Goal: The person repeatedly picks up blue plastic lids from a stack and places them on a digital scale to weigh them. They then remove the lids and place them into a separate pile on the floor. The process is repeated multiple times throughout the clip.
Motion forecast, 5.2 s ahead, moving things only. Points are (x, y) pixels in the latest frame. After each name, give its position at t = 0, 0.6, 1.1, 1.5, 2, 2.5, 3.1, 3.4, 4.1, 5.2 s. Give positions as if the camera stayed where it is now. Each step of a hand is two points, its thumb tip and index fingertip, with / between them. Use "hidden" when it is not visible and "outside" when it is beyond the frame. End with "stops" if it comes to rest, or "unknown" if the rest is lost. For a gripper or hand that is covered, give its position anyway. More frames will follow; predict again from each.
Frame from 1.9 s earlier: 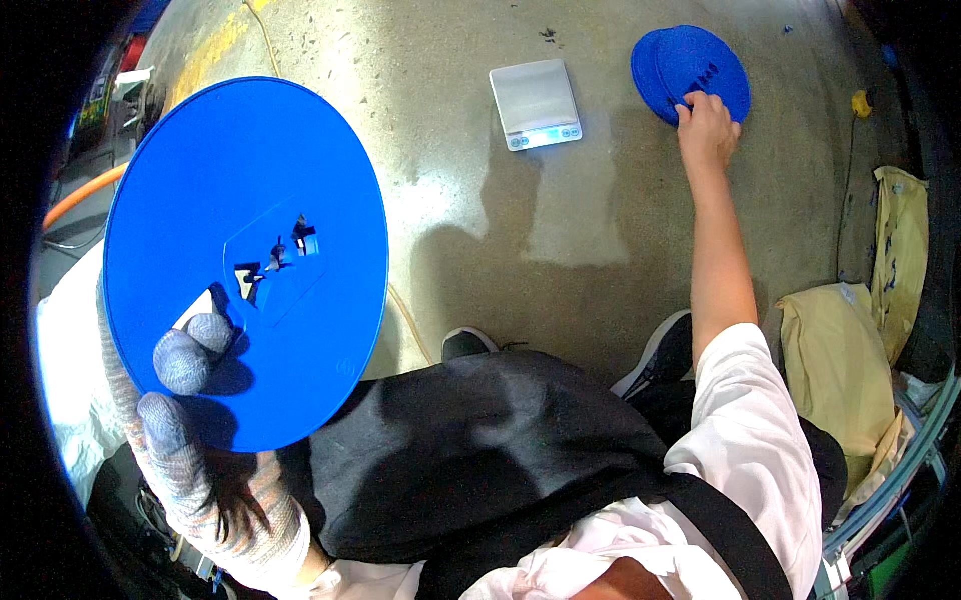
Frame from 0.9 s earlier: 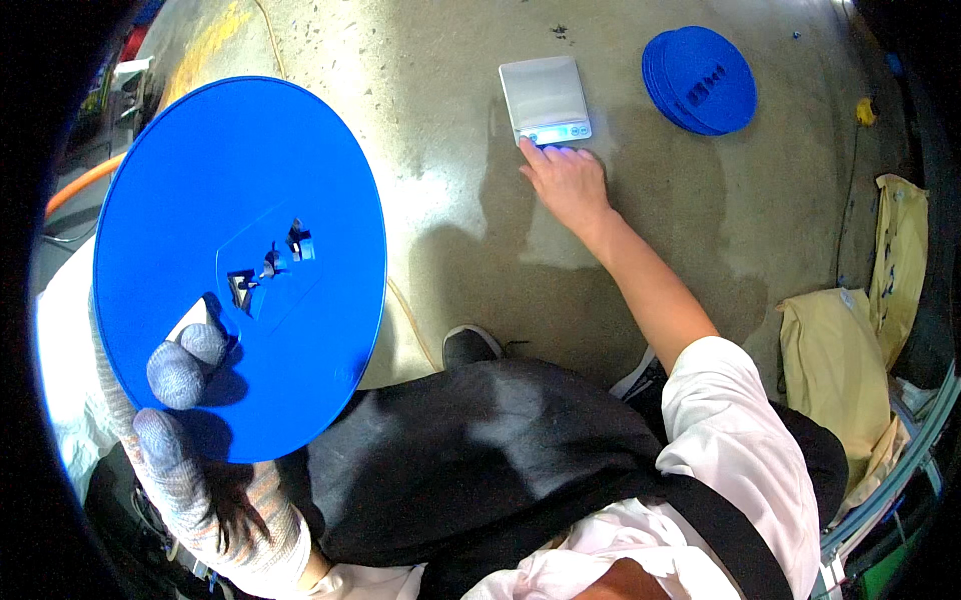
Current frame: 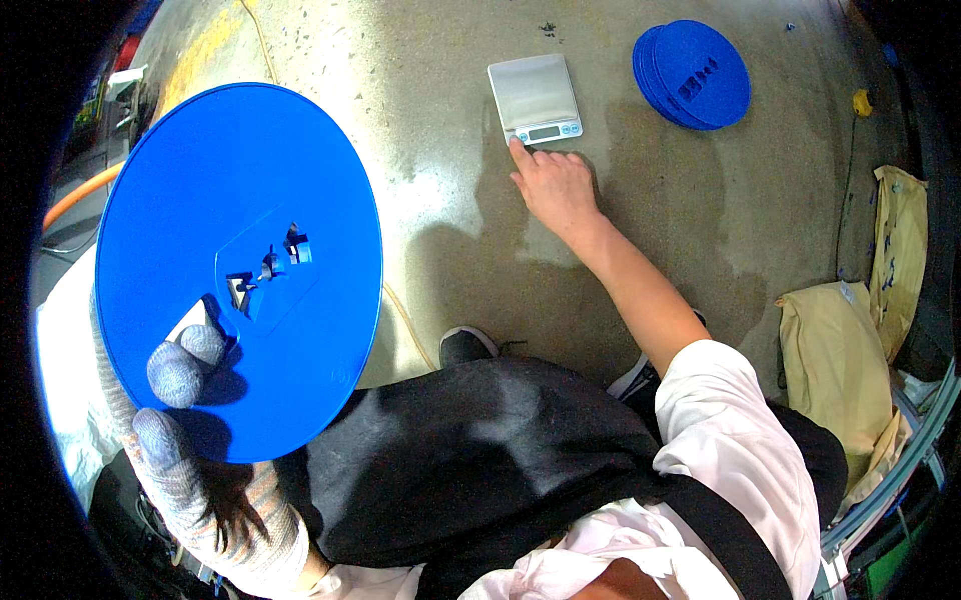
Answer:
blue plastic lid: hidden hidden hidden (241, 270) (255, 276) (233, 244) (249, 207) (252, 203) (507, 128) (546, 89)
blue plastic lid: hidden hidden hidden hidden hidden (273, 459) (270, 453) (265, 456) (241, 279) (243, 263)
right hand: (518, 177)/(516, 143) (517, 178)/(517, 144) (515, 179)/(516, 144) (515, 177)/(517, 144) (435, 224)/(432, 205) (402, 263)/(382, 225) (434, 235)/(427, 182) (473, 220)/(462, 154) (666, 77)/(613, 44) (602, 50)/(598, 49)

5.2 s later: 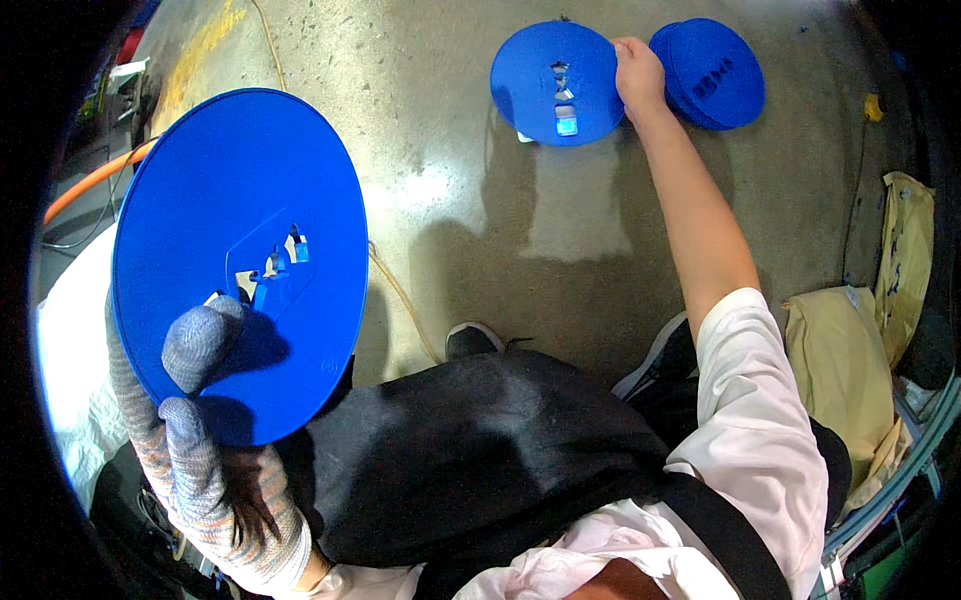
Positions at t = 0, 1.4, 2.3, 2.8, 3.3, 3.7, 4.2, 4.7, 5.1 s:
blue plastic lid: (557, 82) (561, 85) (561, 85) (551, 82) (726, 76) (750, 94) stops
blue plastic lid: (242, 265) (248, 276) (278, 283) (255, 298) (275, 285) hidden hidden hidden hidden
left hand: (174, 417)/(151, 306) (184, 483)/(152, 420) (146, 471)/(120, 349) (134, 459)/(115, 313) (140, 468)/(125, 316) unknown
right hand: (615, 44)/(611, 43) (463, 270)/(467, 264) (596, 120)/(608, 116) (611, 101)/(609, 106) (741, 123)/(737, 128) (578, 116)/(575, 125) (504, 204)/(521, 148) (518, 190)/(533, 136) (520, 184)/(529, 134)

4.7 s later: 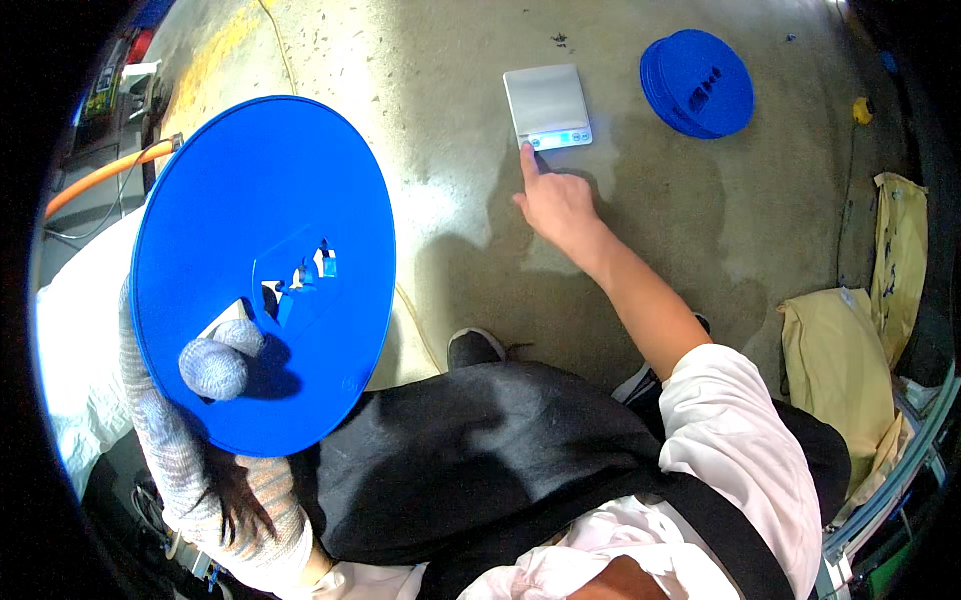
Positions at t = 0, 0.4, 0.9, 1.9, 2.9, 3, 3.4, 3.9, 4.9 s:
blue plastic lid: hidden hidden hidden (601, 25) (571, 73) (563, 86) (548, 95) stops
right hand: (518, 200)/(531, 149) (519, 195)/(527, 148) (478, 216)/(477, 171) (697, 43)/(697, 22) (638, 55)/(627, 39) (620, 60)/(608, 45) (599, 67)/(586, 55) (612, 73)/(612, 54) (423, 414)/(392, 400)

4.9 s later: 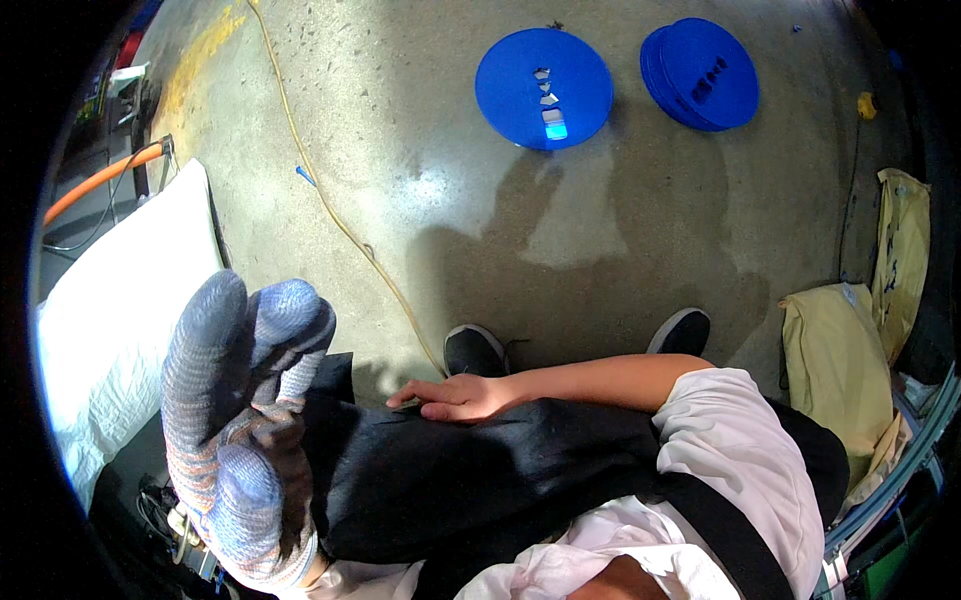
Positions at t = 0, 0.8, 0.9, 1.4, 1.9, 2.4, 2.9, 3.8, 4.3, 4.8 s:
blue plastic lid: (544, 88) (544, 88) (544, 88) (544, 88) (542, 94) (591, 52) (709, 75) (706, 73) (707, 77) (739, 48)
stack of blue plastic lids: (697, 76) (697, 76) (697, 76) (697, 76) (697, 76) (697, 76) (697, 76) (697, 76) (703, 83) (727, 57)
left hand: (233, 450)/(219, 280) (256, 478)/(224, 286) (246, 471)/(218, 292) (231, 461)/(212, 288) (231, 449)/(219, 270) (250, 462)/(234, 257) (246, 482)/(226, 270) unknown
right hand: (424, 414)/(393, 398) (427, 411)/(395, 380) (431, 397)/(399, 363) (446, 308)/(432, 278) (562, 169)/(565, 145) (586, 129)/(596, 113) (675, 115)/(700, 103) (679, 118)/(693, 104) (683, 117)/(697, 112) (696, 90)/(724, 79)

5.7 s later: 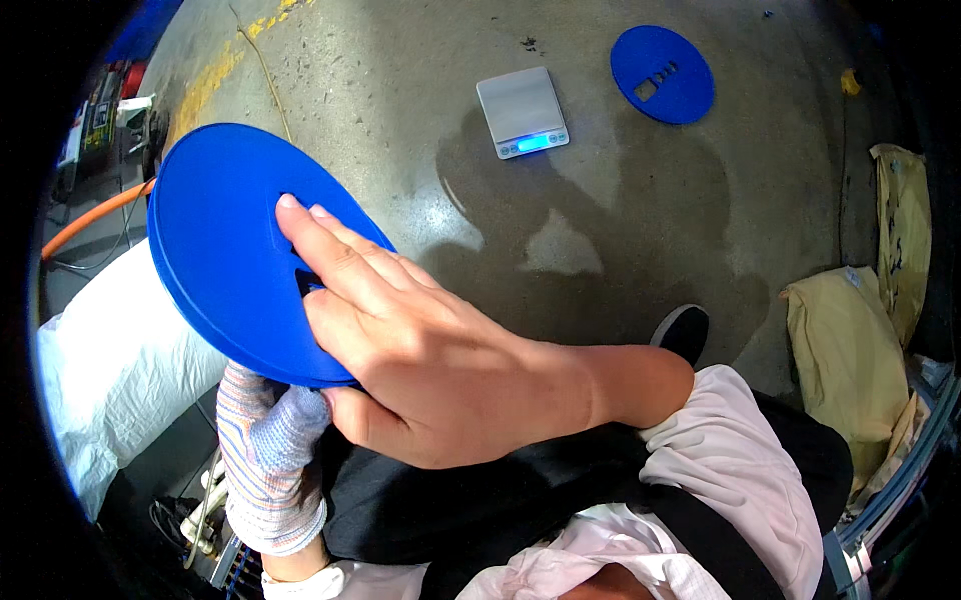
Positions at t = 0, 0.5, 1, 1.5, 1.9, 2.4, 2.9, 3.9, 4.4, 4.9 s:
blue plastic lid: hidden hidden (314, 252) (303, 254) (300, 257) (299, 259) (287, 266) (400, 383) (401, 360) (417, 313)
blue plastic lid: (276, 255) (266, 269) (425, 137) (624, 24) (543, 62) (525, 94) stops
stack of blue plastic lids: (269, 261) (258, 277) (307, 268) (297, 272) (295, 274) (294, 275) (276, 282) (406, 401) (399, 358) (404, 241)
left hand: (316, 384)/(283, 304) (283, 370)/(264, 314) (269, 367)/(259, 310) (240, 395)/(233, 331) (246, 387)/(220, 328) (247, 397)/(222, 340) (213, 415)/(200, 345) (392, 414)/(401, 357) (382, 393)/(390, 345) (406, 351)/(407, 290)
right hand: (337, 390)/(332, 320) (352, 439)/(332, 348) (468, 303)/(462, 198) (613, 62)/(615, 45) (560, 116)/(558, 108) (552, 139)/(547, 133) (530, 142)/(524, 135) (439, 407)/(389, 366) (424, 372)/(412, 338) (417, 326)/(410, 301)

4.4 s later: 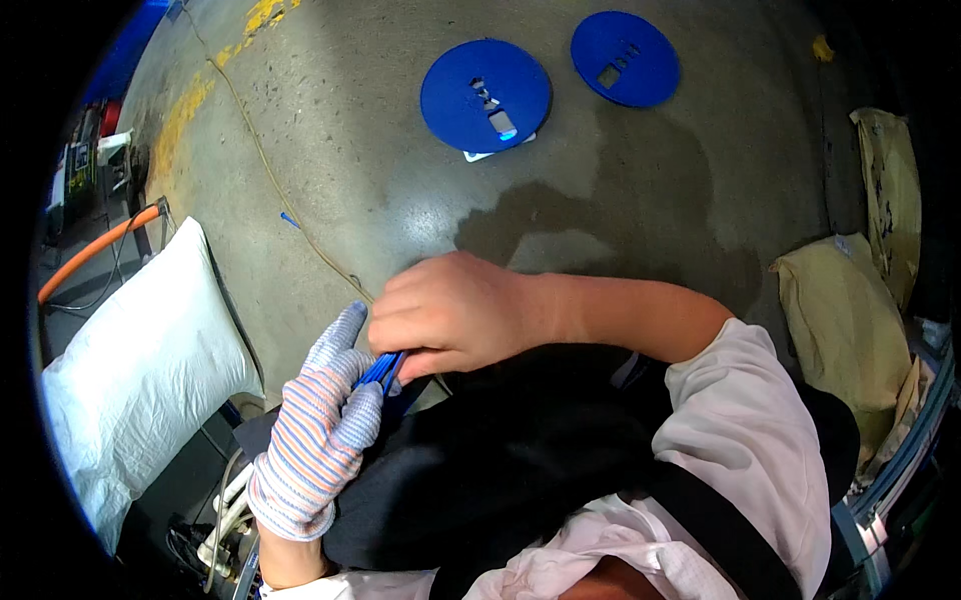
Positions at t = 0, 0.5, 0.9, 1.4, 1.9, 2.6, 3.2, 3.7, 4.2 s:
blue plastic lid: (392, 369) (396, 294) (407, 263) (445, 256) (381, 297) (366, 321) (280, 274) (275, 266) (266, 254)
blue plastic lid: (485, 96) (485, 96) (485, 96) (485, 96) (485, 95) (634, 37) (613, 59) stops
stack of blue plastic lids: (380, 367) (385, 285) (400, 250) (418, 248) (347, 290) (326, 313) (263, 286) (262, 277) (258, 295)
left hand: (371, 402)/(375, 355) (391, 360)/(387, 301) (396, 330)/(403, 265) (382, 349)/(379, 285) (347, 392)/(321, 308) (329, 414)/(294, 331) (233, 382)/(244, 330) (277, 386)/(268, 335) (237, 383)/(254, 342)
right hand: (410, 378)/(394, 346) (401, 334)/(392, 311) (403, 301)/(401, 287) (482, 165)/(478, 136) (521, 143)/(517, 139) (611, 89)/(618, 77) (383, 288)/(379, 228) (312, 395)/(292, 340) (323, 381)/(300, 345)

